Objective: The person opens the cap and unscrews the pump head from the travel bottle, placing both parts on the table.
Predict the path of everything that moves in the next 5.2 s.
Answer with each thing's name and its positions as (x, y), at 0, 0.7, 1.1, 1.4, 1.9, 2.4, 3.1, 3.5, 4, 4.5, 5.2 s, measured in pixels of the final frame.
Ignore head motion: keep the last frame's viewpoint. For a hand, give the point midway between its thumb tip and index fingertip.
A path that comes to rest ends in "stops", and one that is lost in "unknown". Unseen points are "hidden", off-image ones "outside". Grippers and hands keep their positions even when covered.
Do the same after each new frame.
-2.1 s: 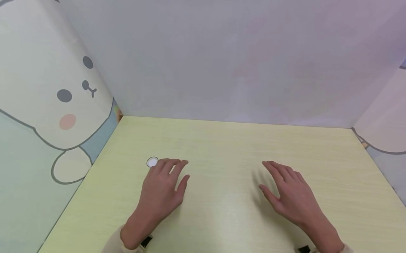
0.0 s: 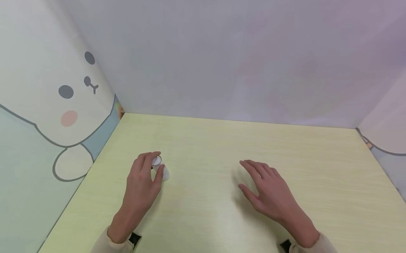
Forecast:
small clear travel bottle: (165, 174) (172, 171) (180, 168) (185, 168) (192, 170) (201, 171) (217, 174) (225, 175) (232, 174) (243, 170) (251, 168)
clear plastic cap: (157, 162) (160, 162) (166, 162) (172, 164) (177, 165) (185, 166) (200, 169) (206, 169) (212, 168) (221, 165) (230, 164)
white pump head: (157, 163) (162, 163) (168, 163) (174, 165) (180, 166) (189, 166) (204, 170) (211, 169) (218, 168) (227, 165) (234, 164)
left hand: (159, 163) (165, 162) (170, 163) (175, 165) (181, 166) (190, 167) (205, 171) (211, 171) (217, 170) (229, 169) (237, 169)
right hand: (242, 176) (238, 176) (236, 176) (232, 176) (228, 177) (222, 178) (220, 179) (221, 180) (226, 175) (236, 172) (248, 170)

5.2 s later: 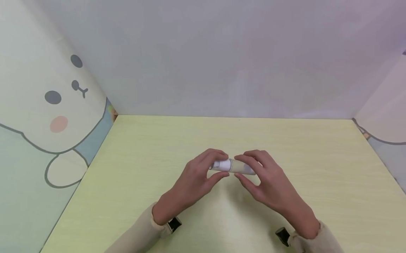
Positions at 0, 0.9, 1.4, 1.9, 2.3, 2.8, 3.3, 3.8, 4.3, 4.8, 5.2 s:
small clear travel bottle: (241, 167) (242, 165) (244, 167) (244, 170) (243, 172) (250, 166) stops
clear plastic cap: (219, 165) (219, 164) (221, 166) (221, 168) (219, 170) (212, 161) (213, 162) (211, 161) (208, 160) (202, 158) (194, 157)
white pump head: (222, 165) (223, 164) (225, 166) (225, 168) (223, 169) (230, 162) stops
left hand: (228, 169) (228, 167) (229, 170) (228, 173) (226, 172) (219, 165) (221, 166) (220, 165) (214, 163) (206, 162) (198, 160)
right hand: (238, 170) (239, 168) (240, 169) (239, 173) (239, 173) (247, 168) stops

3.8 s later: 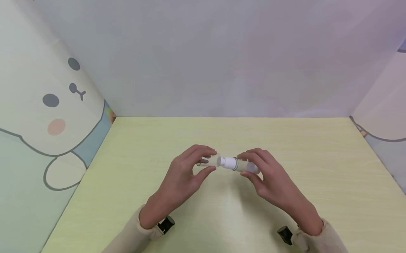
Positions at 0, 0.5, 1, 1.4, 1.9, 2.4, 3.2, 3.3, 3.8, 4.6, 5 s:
clear plastic cap: (207, 161) (204, 160) (198, 158) (190, 157) (184, 158) (181, 159) (182, 161) (182, 161) (183, 161) (184, 159) (181, 158)
left hand: (216, 164) (211, 163) (203, 162) (195, 160) (187, 162) (182, 162) (182, 163) (182, 163) (182, 163) (184, 160) (184, 158)

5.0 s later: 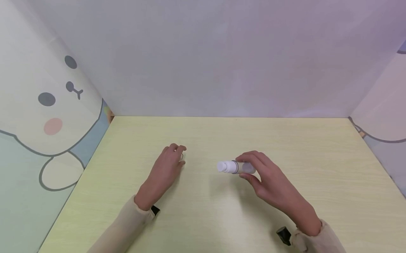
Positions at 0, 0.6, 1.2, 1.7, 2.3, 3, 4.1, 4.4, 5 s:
small clear travel bottle: (244, 168) (244, 168) (243, 168) (241, 169) (240, 171) (237, 174) (234, 172) (236, 173) (235, 177)
white pump head: (226, 167) (226, 167) (225, 168) (225, 169) (224, 171) (221, 173) (219, 173) (219, 174) (220, 177)
left hand: (183, 159) (187, 157) (199, 161) (214, 165) (224, 176) (224, 177) (226, 178) (226, 179) (228, 182)
right hand: (240, 172) (239, 172) (238, 173) (236, 174) (234, 176) (229, 177) stops

